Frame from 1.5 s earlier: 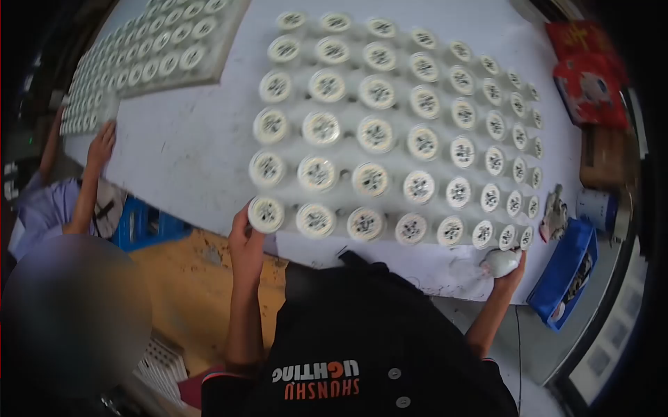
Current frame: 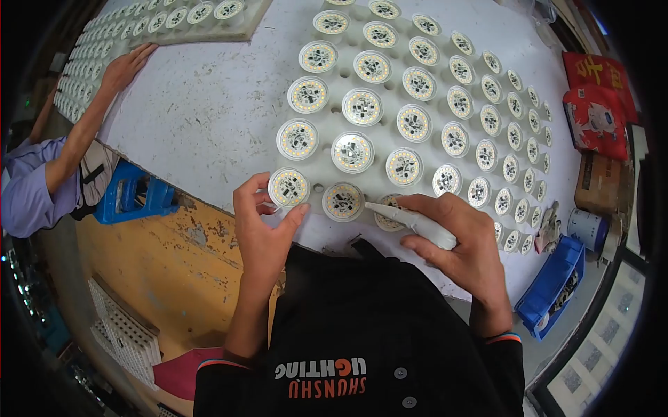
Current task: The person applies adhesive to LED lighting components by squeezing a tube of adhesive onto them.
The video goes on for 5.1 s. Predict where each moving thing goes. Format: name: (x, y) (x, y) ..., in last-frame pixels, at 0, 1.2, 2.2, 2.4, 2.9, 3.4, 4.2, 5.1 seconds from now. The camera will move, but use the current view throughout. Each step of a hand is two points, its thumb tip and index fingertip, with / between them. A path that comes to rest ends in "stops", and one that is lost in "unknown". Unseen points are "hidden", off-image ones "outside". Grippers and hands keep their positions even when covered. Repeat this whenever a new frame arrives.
white adhesive piping bag: (426, 226) (342, 207) (340, 210) (336, 211) (382, 182) (363, 157) (349, 159) (342, 159)
white LED bulb: (297, 140) (297, 140) (297, 140) (297, 140) (299, 141) (285, 148) (303, 145) (305, 144)
left hand: (301, 207)/(268, 178) (302, 214)/(288, 171) (299, 215)/(289, 170) (297, 213)/(285, 171) (284, 153)/(287, 127) (278, 163)/(275, 153) (286, 155)/(286, 152) (290, 154)/(287, 147)
right hand: (405, 245)/(407, 203) (337, 210)/(330, 195) (338, 214)/(330, 201) (332, 213)/(322, 196) (356, 189)/(346, 163) (352, 164)/(344, 139) (346, 166)/(326, 138) (346, 159)/(348, 157)

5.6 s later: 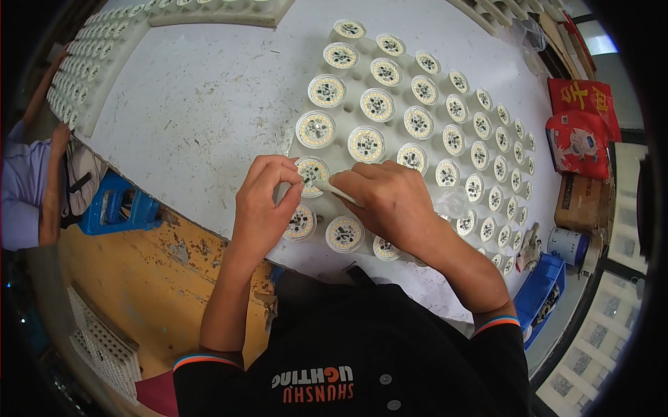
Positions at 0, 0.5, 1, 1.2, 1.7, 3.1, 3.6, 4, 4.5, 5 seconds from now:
white adhesive piping bag: (350, 196) (364, 193) (404, 173) (408, 174) (412, 178) (421, 162) (368, 148) (363, 144) stops
left hand: (295, 186)/(296, 180) (304, 193)/(299, 187) (299, 134)/(297, 122) (300, 130)/(299, 120) (307, 128)/(304, 123) (321, 151)/(314, 109) (309, 148)/(306, 130) (309, 150)/(305, 137) stops
right hand: (353, 193)/(356, 192) (344, 195)/(342, 178) (378, 174)/(381, 154) (383, 175)/(383, 157) (389, 178)/(389, 160) (402, 168)/(402, 142) (358, 155)/(353, 131) (354, 149)/(347, 129) stops

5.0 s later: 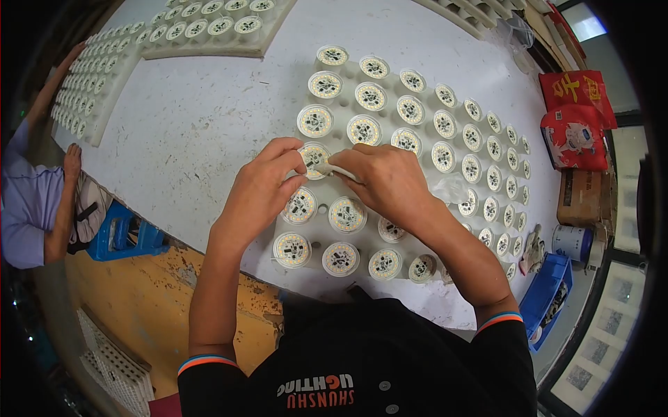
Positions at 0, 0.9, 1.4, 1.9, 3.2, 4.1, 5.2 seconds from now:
white adhesive piping bag: (351, 175) (374, 166) (397, 169) (394, 166) (356, 135) (353, 136) (401, 127)
left hand: (303, 182)/(298, 173) (295, 169)/(292, 152) (314, 131)/(314, 116) (301, 104)/(297, 108) (310, 146)/(322, 109) (314, 148)/(321, 109) (317, 88)/(316, 75)
right hand: (343, 177)/(338, 164) (352, 165)/(352, 152) (376, 170)/(374, 157) (371, 173)/(367, 154) (344, 141)/(345, 125) (342, 140)/(343, 128) (376, 122)/(374, 107)

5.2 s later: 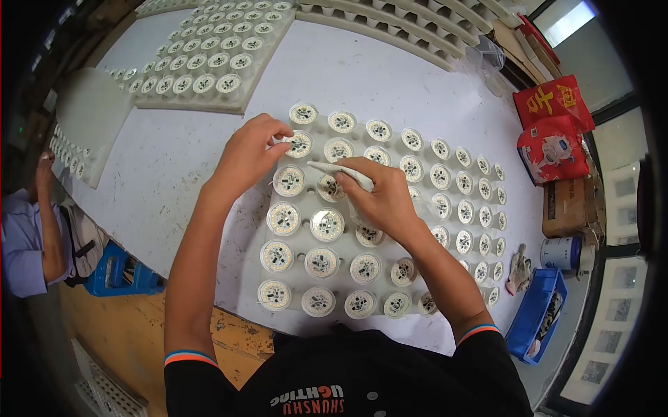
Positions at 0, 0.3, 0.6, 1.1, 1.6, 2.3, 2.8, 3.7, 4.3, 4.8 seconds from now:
white adhesive piping bag: (361, 180) (370, 179) (366, 176) (339, 158) (326, 156) (328, 156) (341, 149) (390, 149) (403, 145) (382, 132)
left hand: (288, 149)/(287, 136) (306, 143)/(299, 136) (281, 134)/(280, 126) (283, 164)/(303, 130) (294, 163)/(292, 137) (293, 163)/(293, 138) (288, 149)/(287, 127) (298, 106)/(296, 106) (322, 118)/(295, 106) (293, 127)/(313, 103)
right hand: (338, 178)/(336, 164) (345, 175)/(344, 160) (340, 176)/(341, 157) (325, 162)/(329, 149) (317, 161)/(319, 147) (320, 160)/(322, 151) (326, 149)/(329, 141) (373, 141)/(369, 129) (385, 140)/(386, 126) (365, 133)/(366, 117)

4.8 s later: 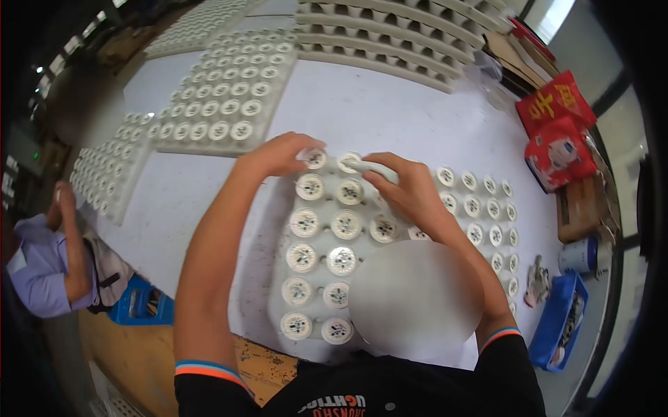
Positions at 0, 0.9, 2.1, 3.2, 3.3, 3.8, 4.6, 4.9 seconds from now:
white adhesive piping bag: (384, 172) (337, 161) (332, 165) (383, 328) (383, 334) (391, 348) (436, 333) (420, 331)
left hand: (305, 171)/(321, 146) (303, 162)/(301, 160) (304, 164)/(302, 160) (405, 363)/(384, 304) (406, 367)/(384, 310) (398, 363)/(398, 338) (319, 344)/(318, 332) (334, 342)/(337, 328)
right hand: (368, 175)/(369, 160) (331, 167)/(332, 158) (330, 167)/(336, 163) (372, 331)/(365, 304) (373, 335)/(364, 312) (378, 365)/(375, 328) (437, 337)/(416, 316) (417, 334)/(399, 322)

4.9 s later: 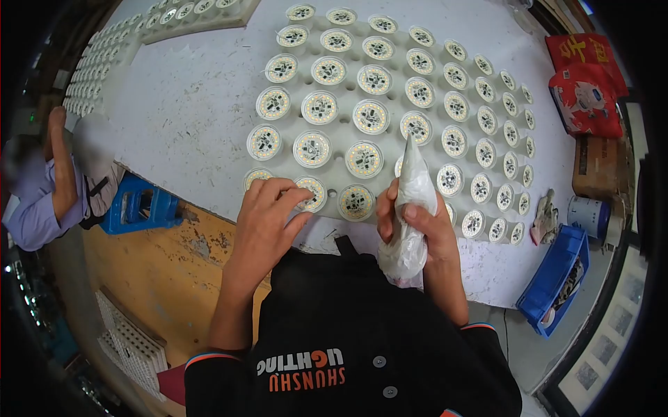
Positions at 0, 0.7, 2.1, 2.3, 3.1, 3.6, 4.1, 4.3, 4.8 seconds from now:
white adhesive piping bag: (413, 208) (368, 228) (374, 228) (369, 225) (362, 214) (353, 206) (334, 210) (343, 213) (369, 214)
left hand: (304, 217)/(307, 195) (304, 203)/(305, 193) (49, 136)/(52, 138) unknown
right hand: (409, 210)/(386, 192) (363, 239)/(342, 212) (363, 238)/(343, 201) (357, 228)/(341, 193) (353, 212)/(339, 192) (349, 207)/(332, 189) (324, 212)/(315, 190) (332, 216)/(320, 189) (358, 209)/(349, 181)

